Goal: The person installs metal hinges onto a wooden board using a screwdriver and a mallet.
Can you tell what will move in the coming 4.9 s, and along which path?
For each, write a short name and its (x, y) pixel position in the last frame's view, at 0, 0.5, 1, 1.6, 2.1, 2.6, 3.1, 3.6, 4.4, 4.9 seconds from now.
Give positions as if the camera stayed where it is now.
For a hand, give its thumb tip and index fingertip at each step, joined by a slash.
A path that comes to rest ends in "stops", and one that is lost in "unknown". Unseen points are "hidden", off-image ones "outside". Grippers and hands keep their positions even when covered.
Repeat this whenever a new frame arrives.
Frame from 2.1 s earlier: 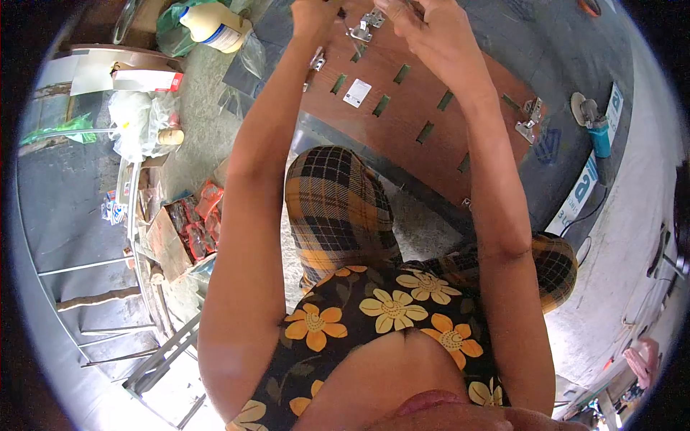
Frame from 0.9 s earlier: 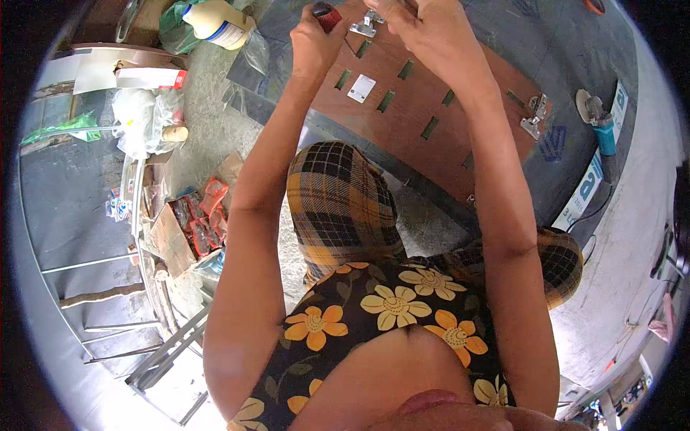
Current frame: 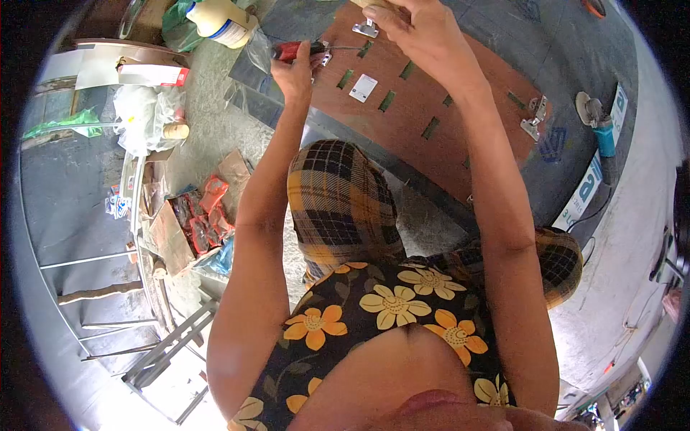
red and black screwdriver: (305, 50) (315, 39) (323, 37) (327, 36) (331, 31) (365, 33) (376, 43) (379, 40) (364, 44) (369, 47)
rubber mallet with wooden handle: (372, 4) (391, 6) (401, 7) (363, 18) (372, 9) (386, 13) (400, 17) (415, 22) hidden hidden
left hand: (306, 40)/(304, 46) (329, 35)/(309, 39) (341, 34)/(315, 33) (351, 32)/(324, 35) (351, 29)/(328, 24) (379, 36)/(364, 31) (394, 46)/(375, 37) (398, 44)/(375, 33) (381, 44)/(363, 42) (390, 47)/(367, 42)
right hand: (372, 9)/outside (376, 5)/outside (379, 3)/outside (370, 23)/(377, 20) (366, 12)/outside outside outside (402, 18)/(390, 4) (427, 5)/outside (432, 5)/outside

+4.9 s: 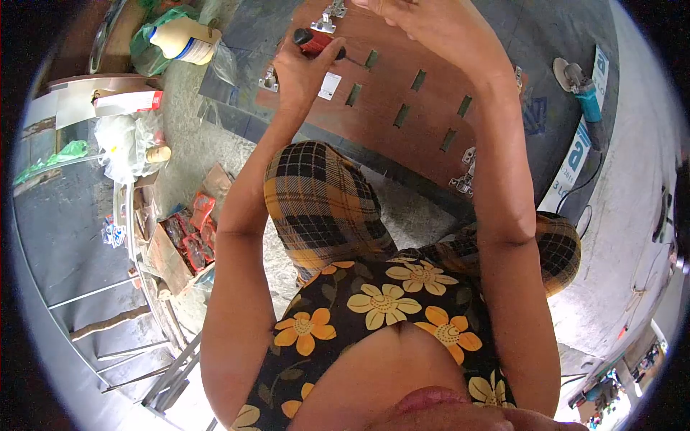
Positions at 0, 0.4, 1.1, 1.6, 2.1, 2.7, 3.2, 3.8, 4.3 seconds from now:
red and black screwdriver: (321, 45) (317, 45) (297, 52) (305, 53) (303, 53) (298, 55) (299, 55) (319, 44) (332, 46)
rubber mallet with wooden handle: hidden (349, 4) (356, 16) (358, 14) (349, 17) (341, 20) (349, 15) outside (411, 29)
left hand: (342, 42)/(319, 41) (344, 48)/(319, 37) (327, 44)/(307, 50) (340, 46)/(314, 44) (334, 44)/(317, 43) (326, 45)/(314, 55) (329, 47)/(307, 50) (349, 45)/(329, 39) (352, 48)/(329, 46)
right hand: outside (344, 24)/(334, 13) (346, 29)/(348, 20) (347, 30)/(345, 15) (339, 36)/(339, 15) (334, 39)/(337, 17) (340, 34)/(344, 23) (363, 6)/outside (409, 39)/(416, 33)

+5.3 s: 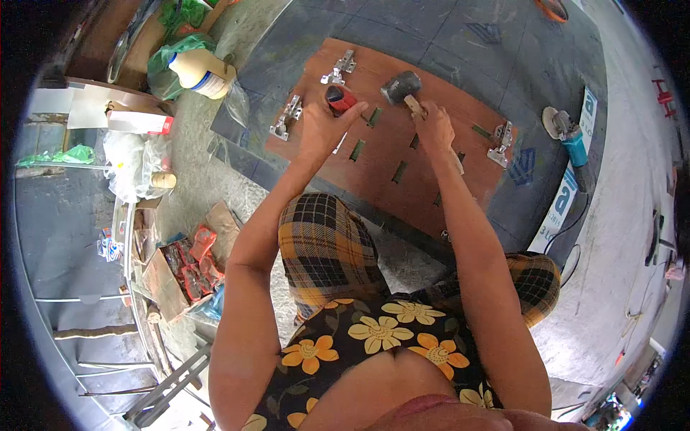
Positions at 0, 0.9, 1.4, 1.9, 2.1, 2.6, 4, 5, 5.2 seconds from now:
red and black screwdriver: (344, 101) (343, 95) (340, 95) (343, 93) (343, 93) (348, 94) (333, 98) (308, 130) (318, 135)
rubber mallet with wooden handle: (414, 105) (417, 110) (417, 110) (417, 110) (417, 110) (417, 110) (418, 104) (438, 74) (408, 85)
left hand: (366, 106)/(348, 100) (362, 101)/(343, 101) (363, 102)/(342, 93) (365, 98)/(345, 93) (363, 101)/(339, 94) (370, 98)/(346, 93) (356, 101)/(341, 105) (323, 135)/(315, 126) (333, 145)/(323, 131)

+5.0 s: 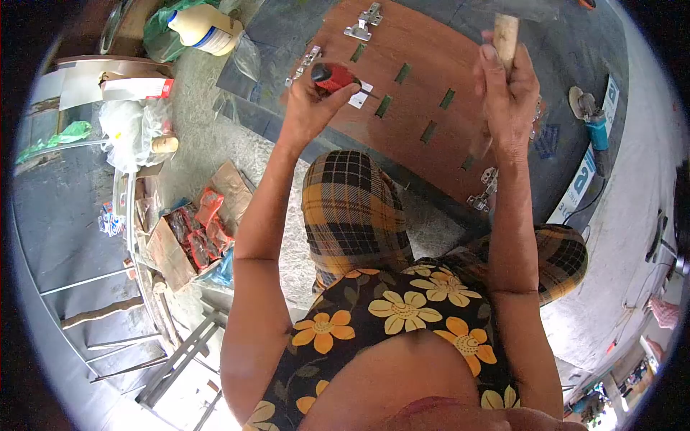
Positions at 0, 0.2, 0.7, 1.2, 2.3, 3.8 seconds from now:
red and black screwdriver: (340, 80) (350, 87) (363, 84) (378, 93) (388, 84) (381, 92)
rubber mallet with wooden handle: (506, 38) (471, 42) (479, 50) (471, 54) (442, 84) (451, 89)
left hand: (357, 86)/(347, 76) (366, 98)/(355, 82) (377, 99)/(368, 82) (388, 106)/(384, 80) (395, 93)/(390, 66) (394, 100)/(383, 83)
right hand: (480, 47)/(481, 41) (459, 59)/(469, 39) (464, 66)/(473, 45) (462, 74)/(466, 49) (448, 101)/(432, 81) (452, 104)/(439, 73)

